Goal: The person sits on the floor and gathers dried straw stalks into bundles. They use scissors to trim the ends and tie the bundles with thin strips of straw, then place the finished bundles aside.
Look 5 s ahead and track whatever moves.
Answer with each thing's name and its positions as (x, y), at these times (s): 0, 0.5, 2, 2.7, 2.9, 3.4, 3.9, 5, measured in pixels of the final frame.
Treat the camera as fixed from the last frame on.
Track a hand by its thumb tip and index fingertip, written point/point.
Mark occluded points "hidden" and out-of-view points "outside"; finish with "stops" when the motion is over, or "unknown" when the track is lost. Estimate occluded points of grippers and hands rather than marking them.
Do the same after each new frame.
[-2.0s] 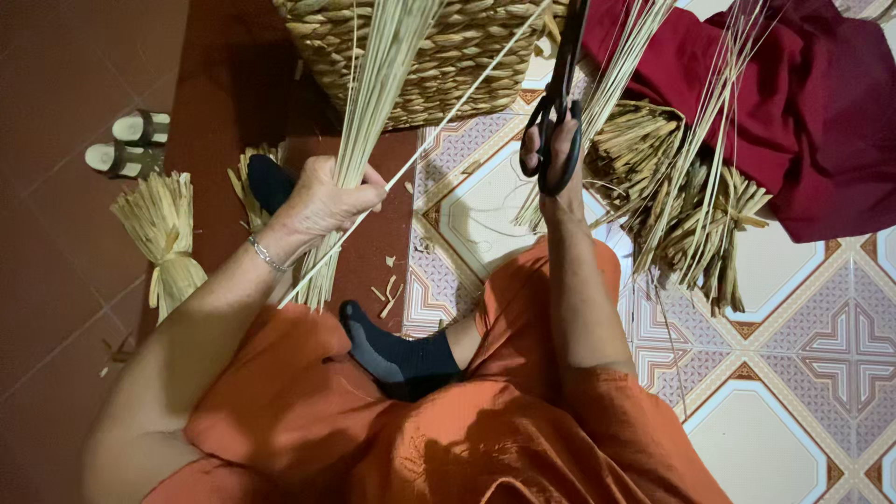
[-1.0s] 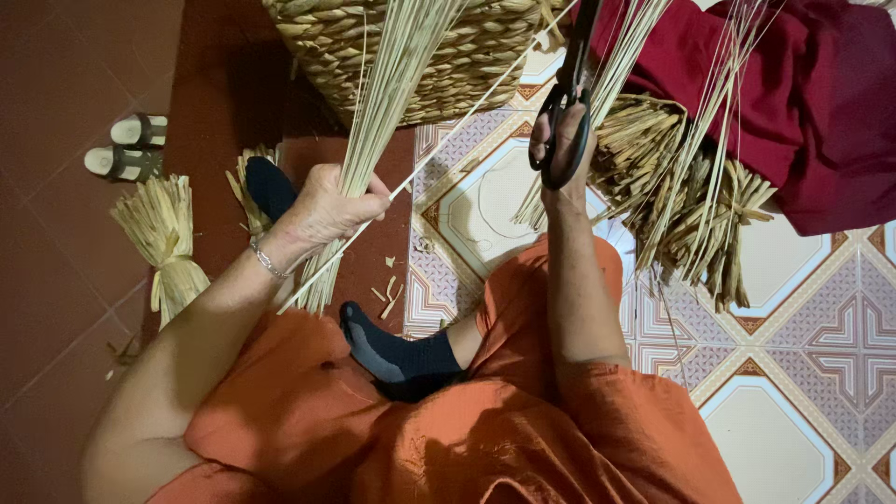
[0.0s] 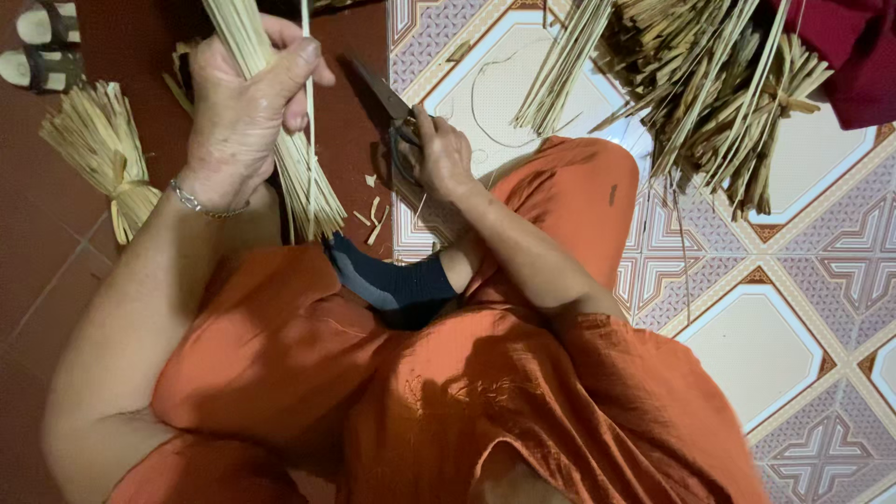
black-handled scissors: (400, 119) (403, 147) stops
thick bundle of pale straw stalks: (255, 63) (256, 60) (360, 44) (153, 17) outside outside outside (524, 32)
thin straw tying strip: (308, 91) (328, 122) hidden (249, 18) outside (386, 39) (270, 17) (298, 93)
left hand: (311, 42)/(310, 46) (301, 29)/(307, 52) (398, 63)/(384, 61) outside/(243, 4) (293, 17)/(301, 35) (379, 69)/(361, 54) (390, 109)/(401, 50) (387, 120)/(378, 134)
right hand: (416, 146)/(419, 106) (469, 106)/(476, 103) (446, 104)/(429, 86) (493, 107)/(524, 49) (470, 79)/(490, 21) (446, 66)/(435, 71) (408, 101)/(397, 87) (391, 70)/(417, 58)

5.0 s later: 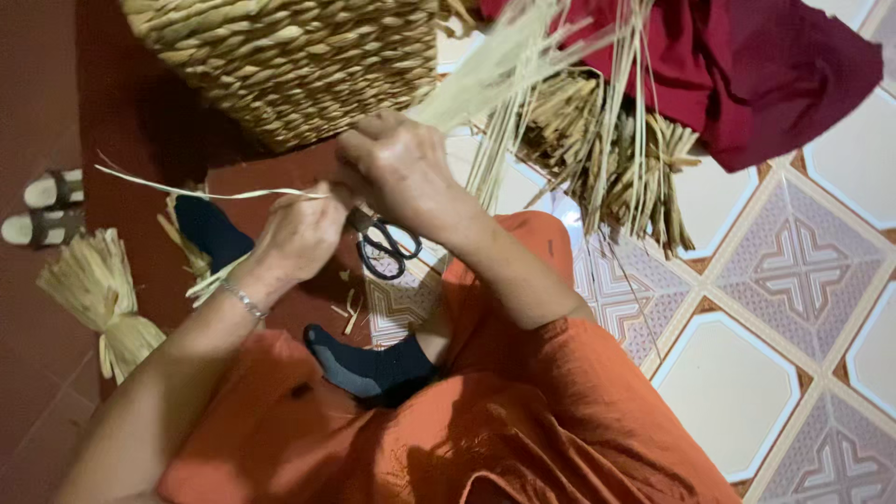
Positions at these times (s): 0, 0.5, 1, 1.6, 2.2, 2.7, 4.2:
thick bundle of pale straw stalks: (427, 119) (343, 132) (293, 131) (289, 131) (283, 134) (278, 130) (248, 163)
thin straw tying strip: (259, 193) (241, 130) (219, 144) (230, 147) (223, 150) (214, 148) (140, 143)
thin bunch of pale straw stalks: (623, 91) (623, 91) (623, 91) (619, 111) (624, 106) (643, 83) (467, 70)
left hand: (338, 203)/(333, 215) (298, 160)/(338, 187) (274, 156)/(315, 172) (271, 155)/(308, 171) (270, 161)/(307, 175) (265, 159)/(303, 173) (224, 152)/(274, 161)
right hand: (326, 162)/(344, 150) (377, 192)/(377, 185) (626, 138)/(675, 112) (591, 148)/(615, 148) (607, 148)/(610, 147) (620, 116)/(618, 121) (497, 38)/(476, 44)

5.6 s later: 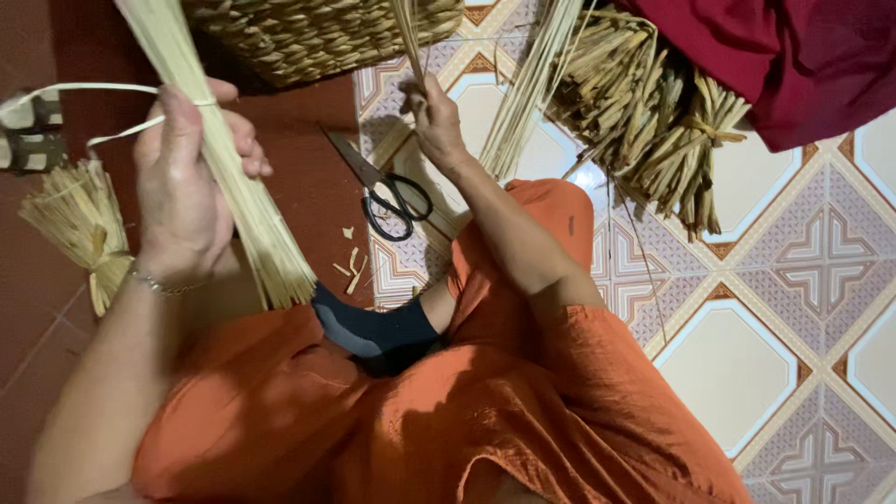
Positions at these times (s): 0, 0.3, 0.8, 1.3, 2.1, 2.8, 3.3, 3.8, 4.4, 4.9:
thick bundle of pale straw stalks: (200, 101) (210, 108) (212, 105) (248, 112) (237, 118) (266, 202) (274, 212) (220, 152) (241, 142) (215, 123)
thin straw tying strip: (119, 87) (85, 95) (108, 106) (154, 90) (160, 138) hidden hidden hidden outside (104, 117)
thin bunch of pale straw stalks: (412, 42) (400, 31) (343, 42) (318, 69) (558, 77) (303, 174) (299, 176) hidden hidden hidden
left hand: (166, 93)/(233, 104) (176, 92)/(243, 99) (190, 104)/(245, 105) (227, 105)/(276, 101) (270, 120)/(255, 94) (275, 117)/(290, 118) (269, 108)/(276, 110) (121, 95)/(146, 100) (170, 95)/(191, 95) (234, 105)/(229, 94)
right hand: (416, 87)/(405, 78) (401, 88)/(383, 85) (356, 136)/(329, 143) (346, 161)/(311, 151) (505, 117)/(500, 67) (306, 185)/(286, 182) (304, 192)/(296, 179) (369, 148)/(311, 168) (372, 157)/(329, 171) (345, 187)/(337, 157)

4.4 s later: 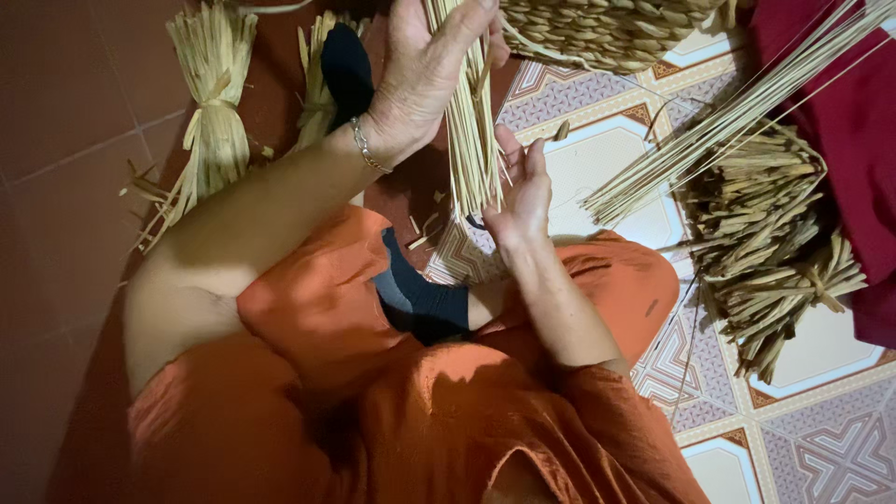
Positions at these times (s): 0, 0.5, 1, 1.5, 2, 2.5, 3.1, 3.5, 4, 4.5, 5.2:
thick bundle of pale straw stalks: (465, 70) (472, 44) (533, 63) (562, 113) (586, 116) (584, 113) (580, 120) (581, 124) (596, 133) (598, 113) (596, 122)
thin straw tying strip: (280, 8) outside (469, 22) (514, 63) (518, 83) (493, 80) (497, 80) (501, 84) (501, 90) (508, 96) (531, 111)
left hand: (487, 2)/(490, 10) (502, 37)/(497, 25) (535, 112)/(532, 83) (532, 158)/(536, 124) (549, 130)/(538, 153) (554, 126)/(558, 137) (547, 120)/(556, 124) (540, 105)/(559, 96) (539, 114)/(536, 136) (531, 117)/(529, 117) (549, 160)/(539, 162)
right hand: (539, 143)/(493, 134) (521, 156)/(528, 126) (585, 139)/(582, 99) (549, 145)/(558, 138) (573, 140)/(610, 120) (550, 142)/(547, 104) (563, 141)/(543, 110) (563, 147)/(554, 107) (574, 135)/(566, 132) (555, 140)/(549, 136) (569, 130)/(569, 117)

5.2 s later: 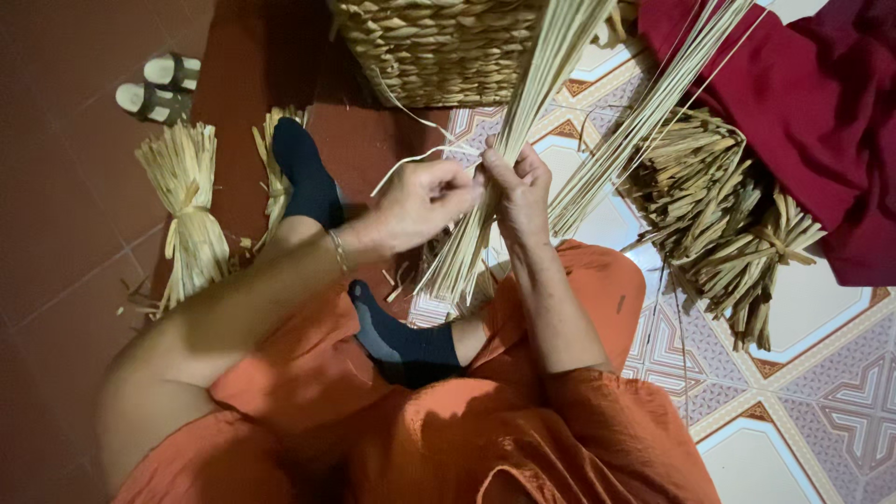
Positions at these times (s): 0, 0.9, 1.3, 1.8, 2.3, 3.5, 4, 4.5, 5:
thick bundle of pale straw stalks: (512, 140) (523, 131) (511, 139) (505, 146) (492, 146) (479, 144) (483, 142) (492, 141) (430, 107)
thin straw tying strip: (445, 147) (465, 191) (464, 156) (474, 159) (463, 181) (457, 159) (472, 159) (473, 159) (434, 122)
left hand: (473, 185)/(466, 188) (454, 185)/(454, 182) (449, 146)/(444, 145) (462, 158)/(458, 162) (458, 189)/(452, 190) (437, 137)/(430, 137) (460, 153)/(452, 161) (462, 183)/(460, 180) (446, 142)/(453, 105)
right hand: (490, 153)/(489, 142) (492, 162)/(496, 149) (486, 166)/(488, 153) (488, 163)/(485, 145) (479, 160)/(481, 137) (479, 155)/(468, 138) (481, 161)/(469, 140) (498, 157)/(486, 126) (458, 203)/(465, 125)

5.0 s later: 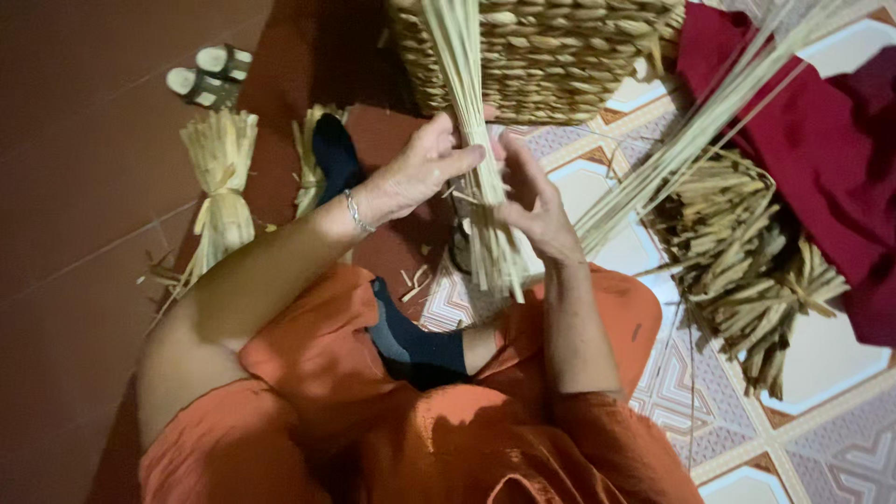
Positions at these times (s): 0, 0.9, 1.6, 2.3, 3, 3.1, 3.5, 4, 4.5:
thick bundle of pale straw stalks: (470, 119) (425, 114) (464, 115) (459, 118) (520, 159) (521, 155) (514, 147) (521, 152) (519, 159)
thin straw tying strip: (473, 134) (393, 38) (484, 67) (499, 116) (529, 172) (529, 168) (513, 166) (519, 163) (520, 169)
left hand: (483, 154)/(492, 119) (428, 84)/(447, 116) (468, 156)/(468, 130) (472, 153)/(476, 135) (512, 209)/(515, 185) (510, 198)/(519, 181) (503, 174)/(520, 164) (498, 171)/(519, 166) (496, 172)/(517, 172)
right hand: (489, 213)/(502, 139) (445, 232)/(457, 168) (483, 189)/(466, 188) (514, 186)/(516, 153) (541, 200)/(542, 185) (543, 192)/(540, 179) (525, 183)/(529, 167) (531, 183)/(536, 178) (535, 184)/(543, 190)

